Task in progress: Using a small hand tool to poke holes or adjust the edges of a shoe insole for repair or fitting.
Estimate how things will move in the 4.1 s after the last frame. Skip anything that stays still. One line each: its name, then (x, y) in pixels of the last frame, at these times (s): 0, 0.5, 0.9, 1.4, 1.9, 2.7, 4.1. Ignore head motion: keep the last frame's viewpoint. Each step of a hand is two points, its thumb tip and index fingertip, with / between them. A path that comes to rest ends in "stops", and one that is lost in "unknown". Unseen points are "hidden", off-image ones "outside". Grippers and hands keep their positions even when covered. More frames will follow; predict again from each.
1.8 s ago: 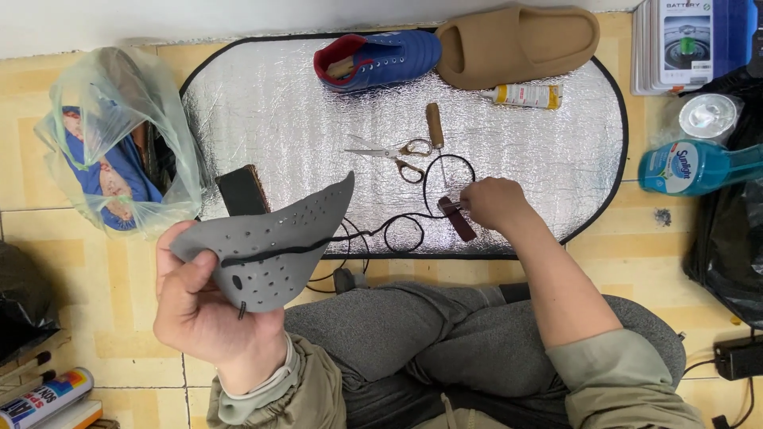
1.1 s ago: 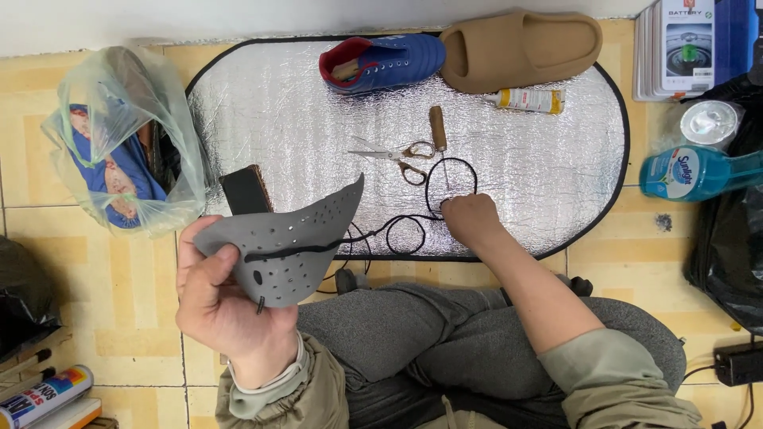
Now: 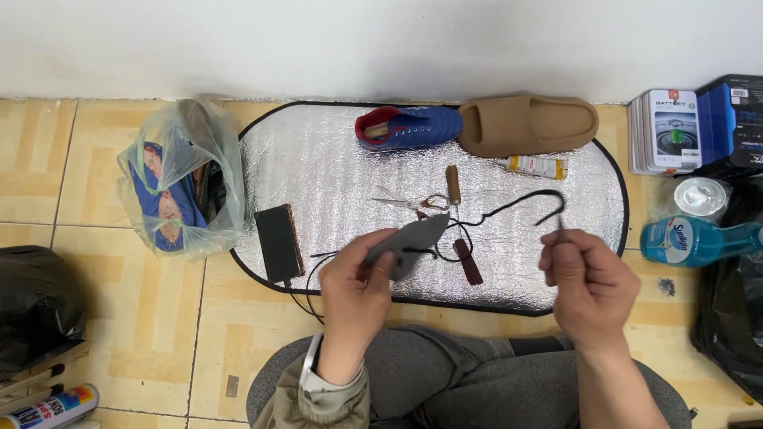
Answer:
gray perforated insole: (409, 241) (414, 239) (397, 258) (425, 288) (428, 295) (428, 294) (455, 258)
metal tweezers: (560, 231) (629, 245) (599, 245) (478, 279) (465, 287) (461, 286) (480, 292)
black shoelace: (479, 222) (509, 246) (495, 248) (455, 244) (448, 248) (445, 248) (488, 241)
left hand: (388, 262)/(394, 231) (387, 286)/(389, 284) (390, 272)/(390, 259) (411, 285)/(418, 269) (417, 288)/(426, 275) (417, 290)/(426, 274) (456, 304)/(458, 291)
right hand: (560, 247)/(549, 242) (623, 257)/(608, 258) (595, 260)/(581, 257) (486, 282)/(485, 272) (474, 289)/(471, 281) (478, 284)/(471, 277) (508, 303)/(494, 294)

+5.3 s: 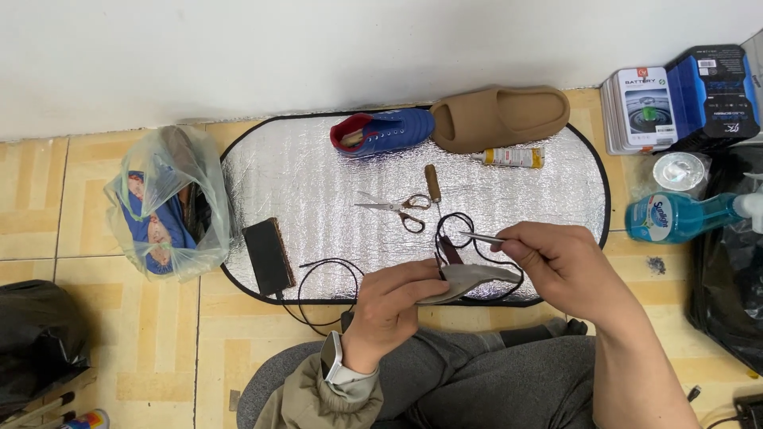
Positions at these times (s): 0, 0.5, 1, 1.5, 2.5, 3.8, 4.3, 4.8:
gray perforated insole: (467, 280) (436, 272) (428, 295) (431, 257) (402, 230) (386, 226) stops
metal tweezers: (489, 240) (470, 250) (481, 283) (495, 240) (514, 240) (465, 257) (463, 262) (461, 255)
black shoelace: (458, 231) (462, 228) (456, 246) (428, 290) (451, 225) (439, 207) stops
left hand: (424, 293)/(444, 286) (417, 275)/(417, 256) (426, 299)/(413, 297) (448, 309)/(443, 305) (434, 271)/(444, 262) (429, 261)/(433, 250) stops
right hand: (512, 247)/(496, 247) (476, 282)/(461, 250) (481, 300)/(482, 311) (459, 277)/(451, 248) (508, 253)/(504, 227) (483, 263)/(480, 248) (476, 274)/(467, 276) (474, 258)/(474, 249)

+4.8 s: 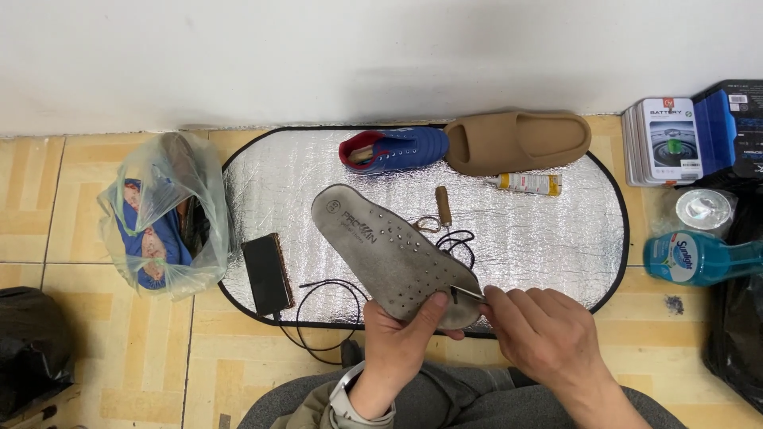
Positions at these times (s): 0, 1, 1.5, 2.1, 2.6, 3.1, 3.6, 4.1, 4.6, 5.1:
left hand: (443, 301)/(449, 292) (438, 305)/(443, 288) (433, 300)/(440, 291) (430, 298)/(439, 287) (429, 292)/(438, 288) (423, 289)/(433, 280) (432, 291)/(442, 287) (432, 291)/(443, 290) (432, 292)/(442, 283) (433, 297)/(446, 289)
right hand: (490, 299)/(490, 290) (497, 298)/(492, 288) (488, 306)/(484, 294) (483, 311)/(474, 309) (485, 300)/(485, 289) (485, 301)/(482, 283) (481, 301)/(478, 285) (477, 305)/(477, 303) (481, 303)/(483, 297) (479, 311)/(485, 314)

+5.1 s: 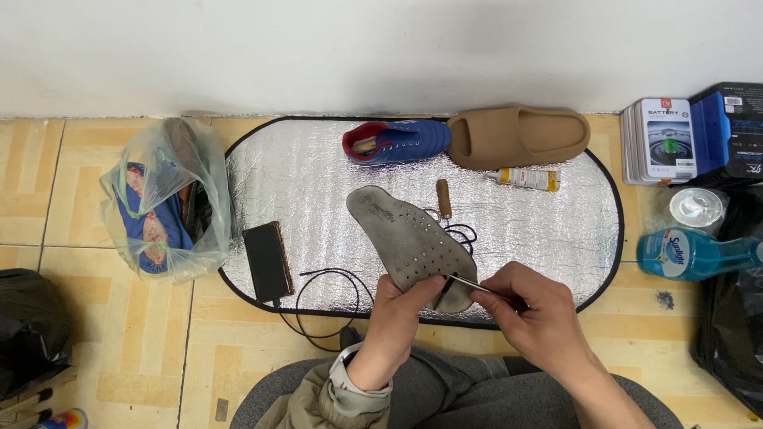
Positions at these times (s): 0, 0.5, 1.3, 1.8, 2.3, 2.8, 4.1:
left hand: (435, 283)/(448, 275) (430, 283)/(443, 277) (429, 275)/(438, 261) (433, 282)/(439, 262) (428, 279)/(436, 261) (435, 287)/(442, 267) (429, 284)/(434, 267)
right hand: (480, 297)/(485, 300) (485, 305)/(475, 310) (493, 277)/(491, 284) (483, 295)/(477, 296) (488, 291)/(492, 285) (483, 297)/(477, 304) (489, 282)/(494, 292)

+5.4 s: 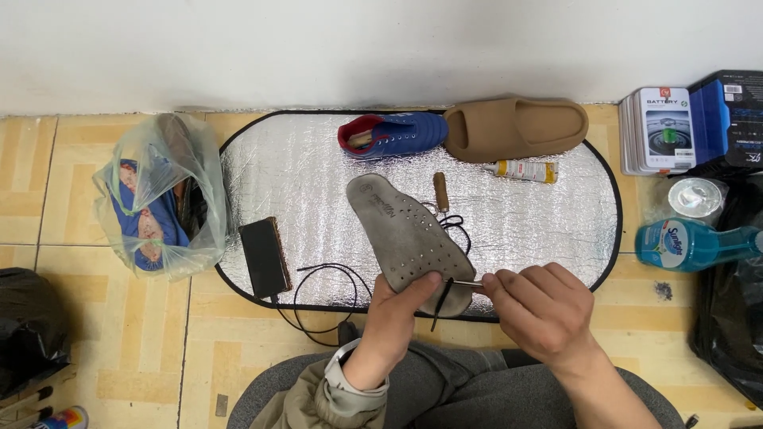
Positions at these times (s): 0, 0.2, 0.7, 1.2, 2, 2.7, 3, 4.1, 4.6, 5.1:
left hand: (431, 279)/(440, 270) (429, 277)/(438, 270) (433, 281)/(442, 270) (432, 280)/(443, 271) (434, 281)/(443, 281) (422, 273)/(430, 266) (428, 276)/(436, 274) (433, 280)/(442, 278) (447, 291)/(454, 272) (446, 296)/(453, 280)
right hand: (487, 276)/(490, 284) (480, 292)/(481, 285) (483, 295)/(475, 295) (486, 290)/(486, 282) (477, 296)/(473, 295) (479, 298)/(475, 297) (473, 295)/(469, 294) (475, 294)/(471, 295) (489, 269)/(491, 284) (484, 289)/(477, 297)

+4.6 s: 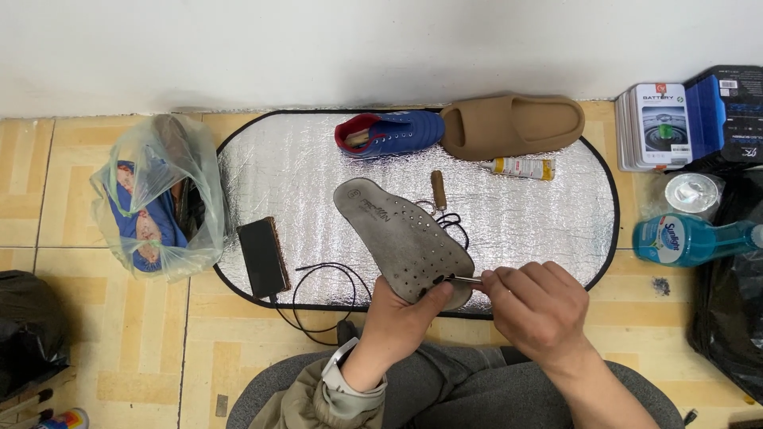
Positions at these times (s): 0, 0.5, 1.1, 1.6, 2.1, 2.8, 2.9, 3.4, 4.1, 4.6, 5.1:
right hand: (488, 269)/(491, 284) (483, 289)/(476, 297) (480, 294)/(478, 289) (480, 287)/(481, 285) (479, 286)/(479, 281) (476, 272)/(489, 276) (478, 289)/(479, 287) (477, 275)/(487, 279) (481, 289)/(478, 284) (478, 289)/(477, 301) (477, 282)/(484, 281)

